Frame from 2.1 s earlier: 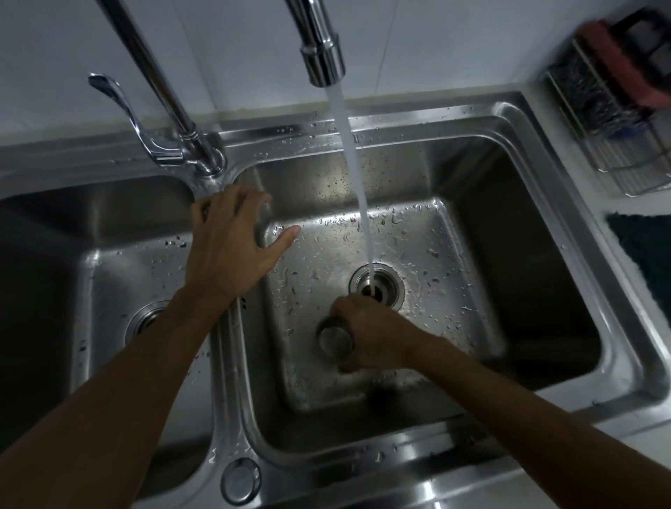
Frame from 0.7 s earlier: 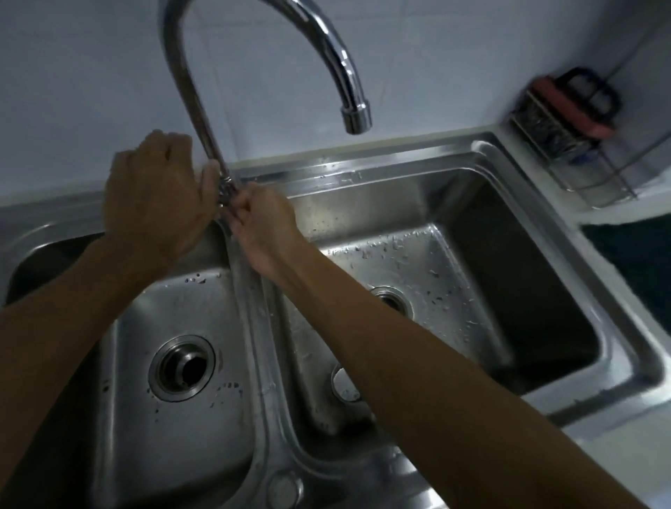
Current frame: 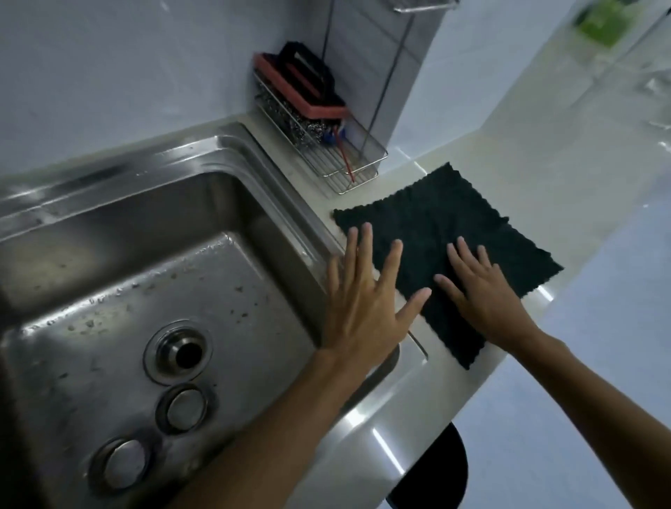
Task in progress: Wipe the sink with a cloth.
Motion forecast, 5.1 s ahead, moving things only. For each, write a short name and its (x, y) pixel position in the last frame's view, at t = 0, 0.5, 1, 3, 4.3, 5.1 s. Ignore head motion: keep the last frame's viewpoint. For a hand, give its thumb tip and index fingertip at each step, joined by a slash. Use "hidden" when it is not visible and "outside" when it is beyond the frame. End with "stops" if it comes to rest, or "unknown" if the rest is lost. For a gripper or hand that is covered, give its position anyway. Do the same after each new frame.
metal sink strainer cup: (123, 464) (123, 464) (123, 464) outside (108, 469) (108, 469)
metal sink strainer cup: (183, 409) (183, 409) (183, 409) (57, 444) (112, 285) (166, 302)
dark green cloth: (446, 247) (300, 294) (161, 299) (125, 452) (187, 288) (265, 383)
left hand: (421, 294)/(392, 245) (118, 385)/(78, 342) outside outside outside outside
right hand: (439, 279)/(452, 248) (266, 335)/(256, 327) (142, 327)/(145, 293) (156, 482)/(127, 478) (195, 305)/(181, 278) (261, 397)/(265, 386)

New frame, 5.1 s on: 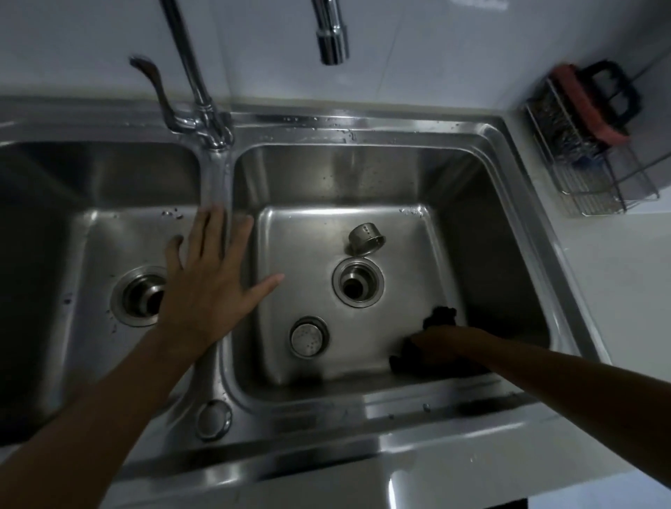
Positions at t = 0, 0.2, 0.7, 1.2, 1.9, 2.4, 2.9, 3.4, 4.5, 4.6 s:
dark green cloth: (428, 341) (366, 373) (67, 443) (2, 400) (159, 229) (168, 334) (107, 222) (78, 189) (115, 412) (51, 423)
left hand: (278, 276)/(241, 222) (282, 325)/(248, 257) (38, 423)/outside outside outside outside outside outside outside outside
right hand: (424, 350)/(421, 344) (370, 368)/(364, 361) (99, 476)/(78, 477) (35, 398)/(49, 377) (171, 247)/(189, 213) (192, 364)/(166, 343) (137, 232)/(116, 214) (136, 190)/(114, 171) (122, 413)/(155, 401) (70, 413)/(103, 402)

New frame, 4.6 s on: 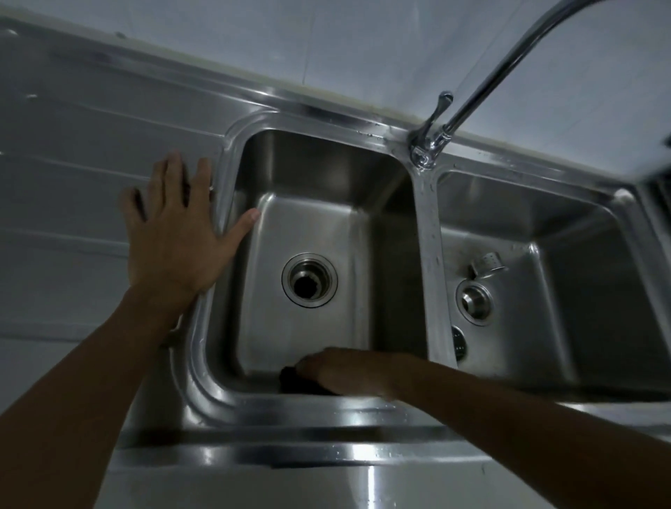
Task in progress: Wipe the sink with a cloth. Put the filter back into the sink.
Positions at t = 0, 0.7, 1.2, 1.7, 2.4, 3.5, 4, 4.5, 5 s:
metal sink strainer cup: (458, 344) (458, 344) (458, 344) (458, 344) (458, 344) (458, 344) (458, 344) (453, 346) (515, 286)
metal sink strainer cup: (486, 265) (486, 265) (486, 265) (486, 265) (486, 265) (489, 288) (474, 301) stops
dark green cloth: (306, 380) (490, 427) outside outside outside hidden hidden hidden hidden
left hand: (253, 208)/(200, 159) (432, 385)/(392, 329) (661, 413)/(618, 367) outside outside/(652, 349) (502, 305)/(497, 271) (493, 320)/(471, 280) (454, 357)/(440, 313) (510, 312)/(505, 260)
right hand: (297, 374)/(301, 369) (448, 436)/(422, 407) outside outside outside (493, 304)/(503, 274) (483, 321)/(488, 285) (466, 361)/(451, 320) (529, 313)/(523, 258)

